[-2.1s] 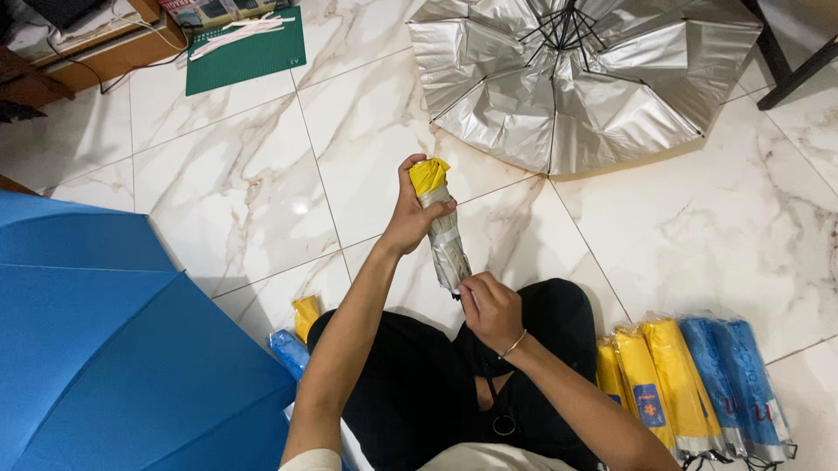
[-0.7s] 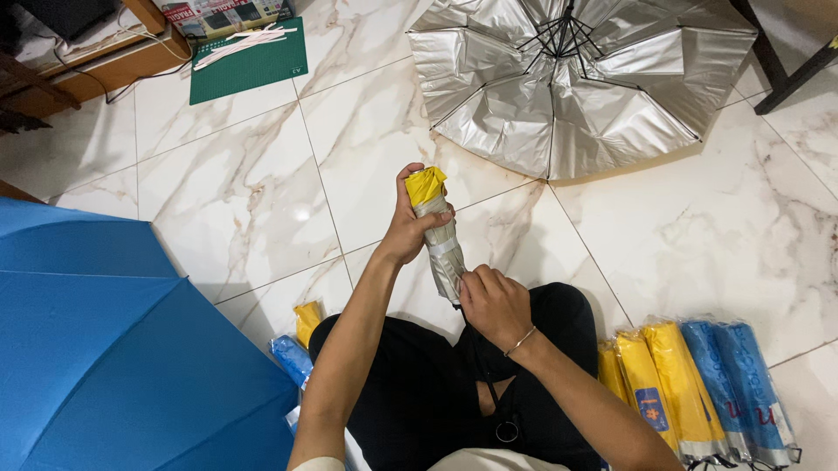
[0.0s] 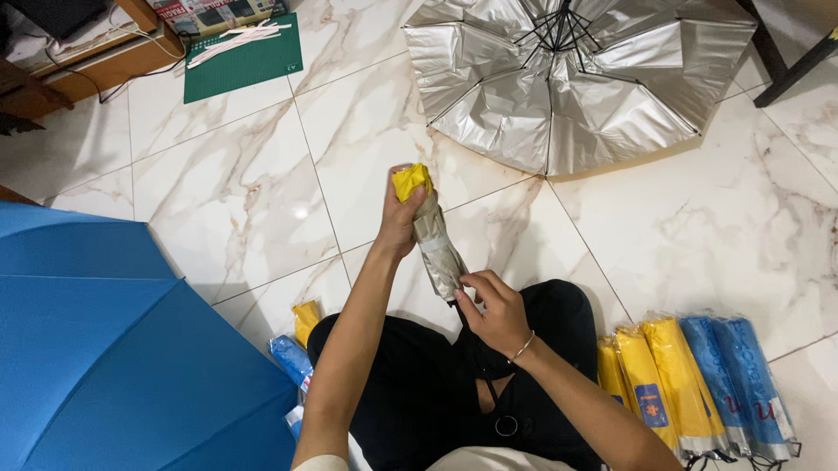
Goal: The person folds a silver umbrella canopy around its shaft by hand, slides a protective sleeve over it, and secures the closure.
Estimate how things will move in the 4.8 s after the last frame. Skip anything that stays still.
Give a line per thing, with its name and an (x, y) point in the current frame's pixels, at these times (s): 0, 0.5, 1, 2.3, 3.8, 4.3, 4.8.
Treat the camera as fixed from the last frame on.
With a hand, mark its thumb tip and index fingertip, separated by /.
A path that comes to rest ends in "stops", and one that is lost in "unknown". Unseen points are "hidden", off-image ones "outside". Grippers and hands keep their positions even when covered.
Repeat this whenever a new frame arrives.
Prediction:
left hand: (425, 189)/(414, 168) (462, 211)/(409, 163) (451, 214)/(414, 167) (462, 215)/(426, 160) stops
right hand: (459, 291)/(459, 281) (464, 279)/(464, 279) (459, 290)/(463, 295) (487, 274)/(478, 282) (473, 276)/(473, 277) (465, 289)/(464, 290) (473, 281)/(462, 268)

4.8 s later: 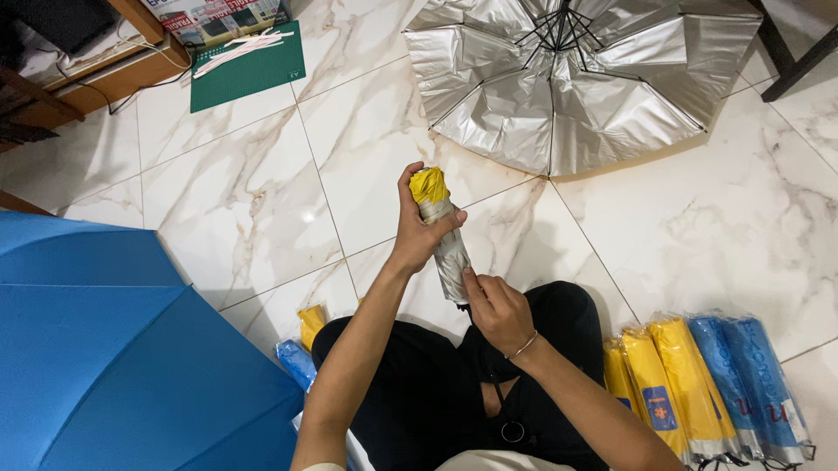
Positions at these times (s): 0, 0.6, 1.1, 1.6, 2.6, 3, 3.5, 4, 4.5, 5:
folded silver and yellow umbrella: (445, 238) (438, 238) (430, 240) (434, 245) (428, 249) (434, 244) (445, 228) (405, 173) (426, 169) (422, 166)
left hand: (462, 216)/(420, 165) (447, 222)/(419, 166) (440, 188)/(414, 170) (434, 202)/(418, 170) (410, 213)/(418, 177) (433, 195)/(423, 167) (460, 221)/(398, 184) (439, 165)/(417, 142) (457, 162)/(438, 148) (449, 143)/(439, 131)
right hand: (473, 285)/(461, 273) (459, 297)/(458, 290) (455, 295)/(447, 294) (457, 295)/(460, 290) (459, 293)/(455, 290) (469, 292)/(462, 291) (447, 277)/(461, 251) (437, 208)/(430, 180) (357, 31)/(319, 4) (366, 29)/(336, 49)

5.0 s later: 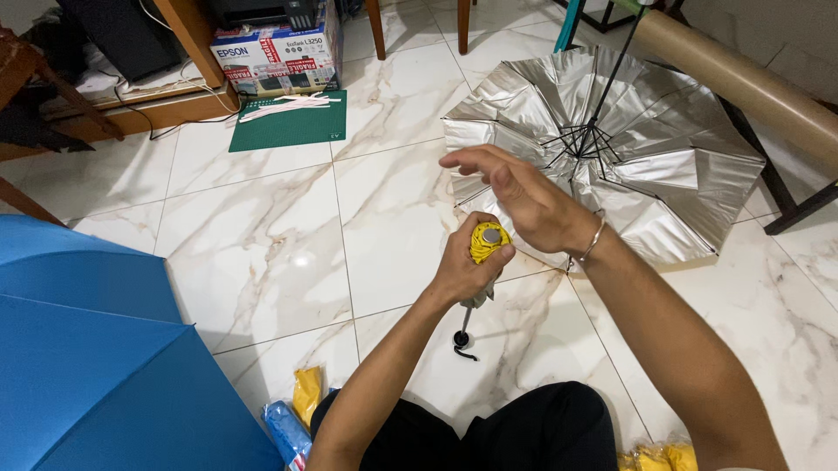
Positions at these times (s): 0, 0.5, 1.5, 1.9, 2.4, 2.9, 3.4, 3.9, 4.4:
folded silver and yellow umbrella: (483, 263) (486, 267) hidden hidden (472, 326) (491, 322) (514, 343) stops
yellow umbrella sleeve with blue label: (306, 394) (306, 394) (306, 394) (306, 394) (306, 394) (306, 394) (306, 394) (300, 371) (293, 379)
left hand: (512, 247)/(500, 232) (517, 288)/(515, 241) (486, 320)/(485, 298) (478, 332)/(478, 313) (484, 320)/(482, 323) (454, 305)/(437, 301) (332, 319)/(323, 310) (310, 359)/(296, 346) (305, 383)/(288, 362)
right hand: (497, 166)/(442, 161) (467, 212)/(444, 190) (438, 313)/(439, 303) (433, 314)/(437, 306) (457, 309)/(458, 294) (494, 337)/(490, 314) (457, 316)/(462, 289) (297, 362)/(297, 342) (304, 372)/(302, 354)

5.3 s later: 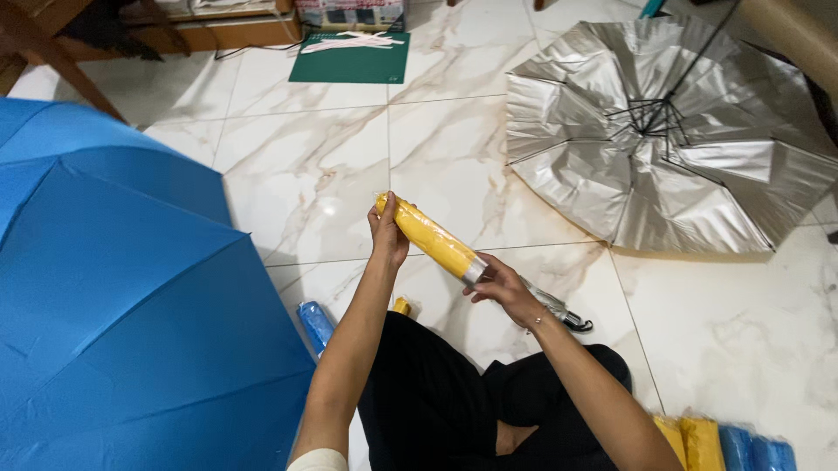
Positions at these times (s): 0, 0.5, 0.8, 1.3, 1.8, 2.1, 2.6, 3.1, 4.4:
yellow umbrella sleeve with blue label: (431, 239) (481, 256) (495, 265) (519, 273) (518, 231) (525, 233) (524, 242) (527, 242) (526, 207)
left hand: (391, 193)/(381, 202) (437, 202)/(426, 208) (431, 203)/(426, 209) (435, 203)/(418, 212) (520, 284)/(520, 242) (502, 275)/(507, 253) (517, 285)/(509, 258) (511, 268)/(517, 264) (498, 242)/(504, 241)
right hand: (473, 288)/(469, 254) (507, 293)/(505, 265) (511, 291)/(518, 275) (531, 289)/(541, 273) (533, 267)/(522, 249) (534, 274)/(526, 255) (524, 276)/(519, 261) (526, 272)/(524, 257) (534, 304)/(533, 287)

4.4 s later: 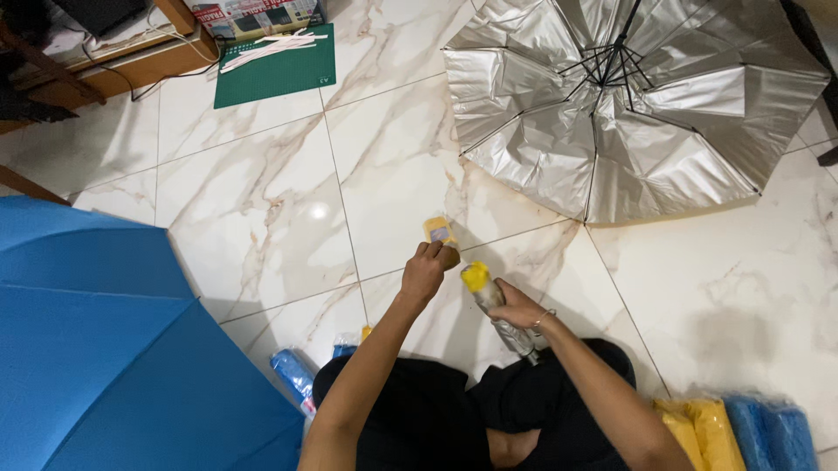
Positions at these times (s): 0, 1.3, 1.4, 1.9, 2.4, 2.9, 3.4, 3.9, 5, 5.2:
folded silver and yellow umbrella: (500, 314) (494, 361) (494, 361) (497, 369) (497, 368) (505, 368) (506, 367) (510, 370) (493, 364) (482, 334)
yellow umbrella sleeve with blue label: (441, 235) (454, 270) (453, 268) (436, 274) (451, 279) (460, 279) (458, 281) (457, 277) (457, 263) (433, 246)
left hand: (438, 258)/(444, 255) (451, 309)/(461, 293) (451, 310)/(460, 292) (448, 312)/(463, 294) (453, 314)/(465, 300) (470, 313)/(478, 299) (469, 309)/(477, 300) (475, 312)/(482, 305) (494, 301)/(474, 289) (475, 284)/(452, 273)
right hand: (488, 320)/(486, 296) (463, 322)/(467, 297) (463, 318)/(467, 297) (472, 319)/(467, 298) (475, 322)/(470, 305) (491, 319)/(489, 302) (488, 320)/(494, 296) (491, 323)/(489, 298) (479, 313)/(498, 304) (473, 365)/(493, 323)

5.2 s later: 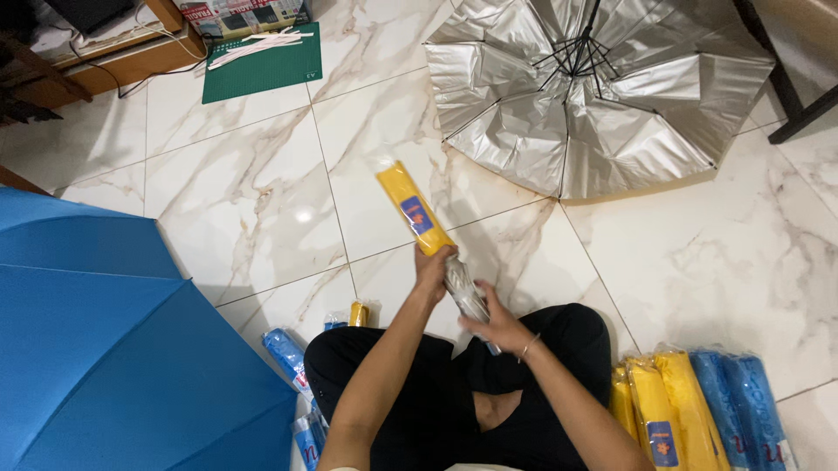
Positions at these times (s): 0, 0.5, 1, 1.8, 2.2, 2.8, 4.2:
folded silver and yellow umbrella: (463, 290) (449, 273) (457, 266) (444, 250) (446, 245) (446, 230) (456, 261)
yellow umbrella sleeve with blue label: (416, 213) (403, 196) (420, 196) (416, 204) (423, 215) (441, 215) (453, 257)
left hand: (457, 247)/(435, 240) (449, 233)/(439, 230) (465, 239)/(461, 232) (463, 240)/(436, 231) (476, 256)/(451, 241) (482, 265)/(458, 246) (460, 241)/(440, 245)
right hand: (455, 314)/(473, 280) (452, 290)/(454, 281) (471, 280)/(456, 295) (474, 290)/(479, 270) (517, 275)/(512, 256) (472, 264)/(490, 250) (494, 277)/(491, 279)

